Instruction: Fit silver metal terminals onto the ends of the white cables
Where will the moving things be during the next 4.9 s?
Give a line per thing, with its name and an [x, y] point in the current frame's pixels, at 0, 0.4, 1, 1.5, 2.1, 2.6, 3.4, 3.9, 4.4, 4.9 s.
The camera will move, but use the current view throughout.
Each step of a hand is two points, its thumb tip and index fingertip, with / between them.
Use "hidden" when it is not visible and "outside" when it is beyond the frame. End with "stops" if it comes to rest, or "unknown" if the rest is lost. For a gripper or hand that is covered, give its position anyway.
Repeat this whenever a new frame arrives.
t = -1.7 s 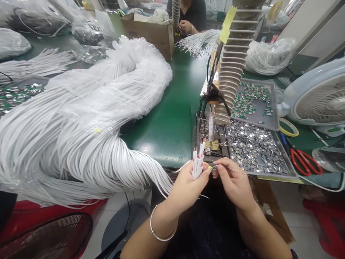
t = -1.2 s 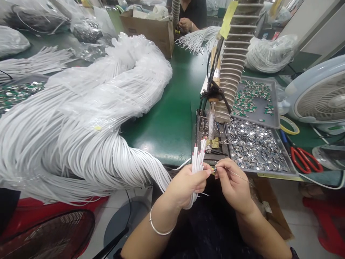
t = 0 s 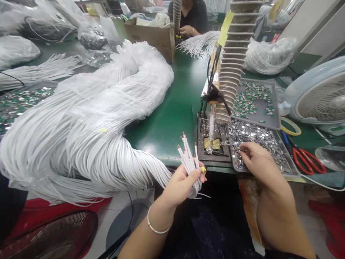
bunch of white cables: [189, 163] [194, 164] [203, 173] [199, 163] [199, 159] [199, 158] [198, 159] [200, 161] [197, 158] [195, 151]
thin solder wire: [253, 152] [259, 152] [244, 167] [236, 172] [232, 169] [230, 169] [233, 170] [233, 171] [238, 175] [233, 165]
silver metal terminal: hidden [245, 147] [223, 165] [215, 168] [213, 165] [214, 164] [217, 164] [217, 166] [215, 163] [214, 158]
left hand: [203, 168]/[203, 168] [206, 171]/[206, 171] [213, 178]/[213, 181] [212, 165]/[213, 172] [211, 165]/[210, 169] [211, 164]/[210, 167] [213, 168]/[211, 168] [214, 170]/[212, 172] [211, 167]/[209, 168] [210, 162]/[207, 161]
right hand: [241, 151]/[239, 149] [247, 147]/[242, 145] [229, 166]/[225, 165] [218, 168]/[217, 175] [215, 164]/[214, 170] [217, 165]/[215, 167] [220, 167]/[217, 165] [220, 167]/[216, 166] [230, 170]/[222, 156] [228, 165]/[223, 163]

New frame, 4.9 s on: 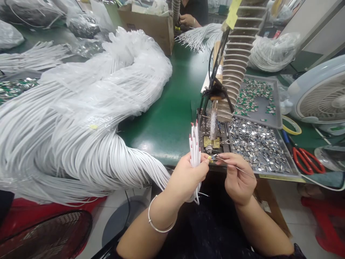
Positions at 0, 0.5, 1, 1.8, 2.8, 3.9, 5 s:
bunch of white cables: [195, 150] [194, 145] [193, 140] [192, 139] [192, 138] [196, 144] [194, 139]
thin solder wire: [234, 166] [232, 164] [231, 160] [230, 160] [230, 160] [231, 162] [230, 159]
silver metal terminal: [214, 158] [214, 152] [213, 148] [212, 147] [213, 147] [214, 152] [213, 148]
left hand: [210, 162]/[207, 161] [210, 157]/[208, 156] [209, 153]/[206, 151] [208, 153]/[205, 152] [209, 152]/[206, 151] [211, 157]/[208, 155] [209, 152]/[207, 151]
right hand: [229, 165]/[224, 163] [225, 162]/[220, 160] [223, 158]/[218, 156] [221, 156]/[217, 153] [220, 156]/[216, 153] [222, 159]/[219, 158] [220, 155]/[218, 153]

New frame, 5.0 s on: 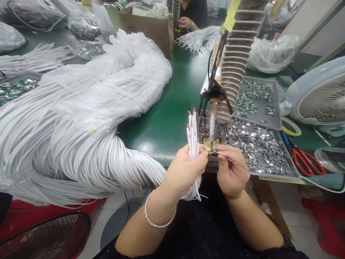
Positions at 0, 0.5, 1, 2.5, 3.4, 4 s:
bunch of white cables: [193, 141] [193, 144] [199, 159] [190, 174] [192, 161] [195, 162]
thin solder wire: [229, 160] [230, 162] [234, 169] [248, 202] [251, 165] [254, 173]
silver metal terminal: [212, 150] [213, 152] [215, 165] hidden hidden hidden
silver metal terminal: hidden hidden hidden hidden [236, 152] [234, 160]
left hand: [209, 154]/[206, 153] [208, 156]/[205, 155] [211, 165]/[212, 170] [207, 180]/[208, 184] [203, 172]/[204, 169] [207, 167]/[202, 164]
right hand: [219, 156]/[217, 154] [219, 159]/[217, 157] [225, 167]/[220, 165] [243, 206]/[230, 202] [239, 155]/[234, 154] [237, 162]/[235, 163]

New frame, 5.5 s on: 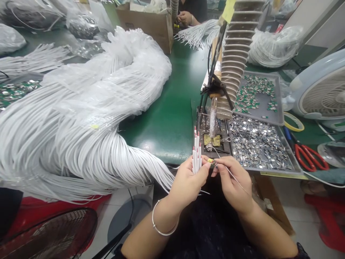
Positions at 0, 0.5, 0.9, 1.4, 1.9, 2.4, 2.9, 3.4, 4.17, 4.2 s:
bunch of white cables: [196, 158] [200, 160] [195, 154] [194, 148] [194, 145] [193, 142] stops
thin solder wire: [231, 173] [231, 170] [237, 170] [229, 161] [227, 157] [226, 156] [224, 156] stops
silver metal terminal: [213, 164] [217, 163] [216, 159] [214, 154] [214, 150] stops
left hand: [210, 162]/[208, 165] [214, 166]/[212, 170] [211, 161]/[208, 163] [212, 155]/[207, 159] [212, 152]/[206, 156] stops
right hand: [219, 166]/[213, 164] [219, 163]/[216, 165] [229, 165]/[230, 152] [228, 167]/[225, 162] [228, 164]/[223, 158] [227, 161]/[223, 156] [224, 161]/[220, 156] stops

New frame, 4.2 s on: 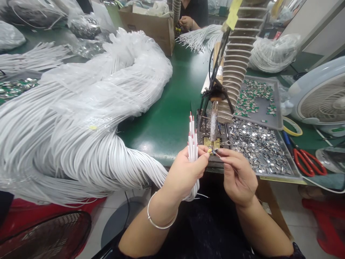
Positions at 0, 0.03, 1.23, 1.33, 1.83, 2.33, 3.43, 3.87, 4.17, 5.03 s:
bunch of white cables: [192, 145] [192, 145] [194, 146] [193, 145] [194, 143] [193, 142] [195, 159] [193, 162] [192, 159] [189, 161]
thin solder wire: [223, 160] [223, 160] [229, 162] [229, 162] [228, 159] [227, 159] [235, 180] [256, 175] [253, 158] [252, 166]
silver metal terminal: [213, 151] [213, 151] [213, 152] [213, 152] [213, 149] [213, 149] [214, 163] hidden hidden hidden
left hand: [211, 154]/[205, 157] [211, 154]/[205, 157] [211, 156]/[204, 157] [212, 155]/[204, 156] [210, 152]/[206, 152] [210, 152]/[205, 154] [208, 161]/[209, 168] [209, 170]/[204, 172] [203, 166]/[203, 164] [202, 168]/[203, 166]
right hand: [224, 165]/[220, 161] [224, 165]/[220, 161] [226, 163]/[222, 159] [226, 164]/[222, 160] [224, 163]/[220, 157] [223, 162]/[219, 157] [225, 173]/[219, 167] [246, 169]/[239, 162] [241, 150]/[235, 147] [237, 163]/[233, 160]

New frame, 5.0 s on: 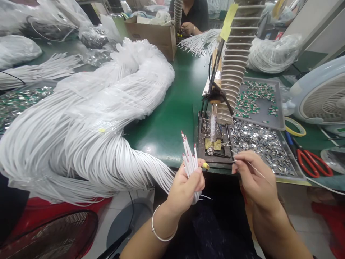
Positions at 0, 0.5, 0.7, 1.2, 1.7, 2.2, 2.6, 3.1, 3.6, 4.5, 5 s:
bunch of white cables: [190, 161] [203, 175] [199, 169] [198, 164] [196, 161] [197, 160] [195, 156] [195, 150] [194, 147] [194, 150] [195, 147]
thin solder wire: [252, 166] [245, 169] [247, 172] [238, 176] [237, 176] [235, 175] [228, 166] [224, 160] [232, 165] stops
silver metal terminal: [234, 158] [225, 167] [226, 167] [214, 169] [216, 166] [216, 165] [215, 160] [214, 153] stops
left hand: [203, 168]/[204, 166] [216, 180]/[219, 184] [211, 171]/[218, 179] [212, 170]/[210, 171] [211, 170]/[209, 175] [211, 169]/[209, 172] [209, 164]/[207, 167] [209, 158]/[209, 160] [209, 155]/[209, 155] [209, 158]/[206, 162] [209, 157]/[208, 159]
right hand: [238, 163]/[234, 160] [228, 165]/[224, 166] [229, 166]/[226, 172] [217, 168]/[215, 174] [220, 167]/[215, 166] [225, 168]/[217, 160] [229, 170]/[226, 164] [225, 165]/[219, 161] [225, 162]/[219, 158] [229, 164]/[223, 157] [225, 164]/[219, 160]

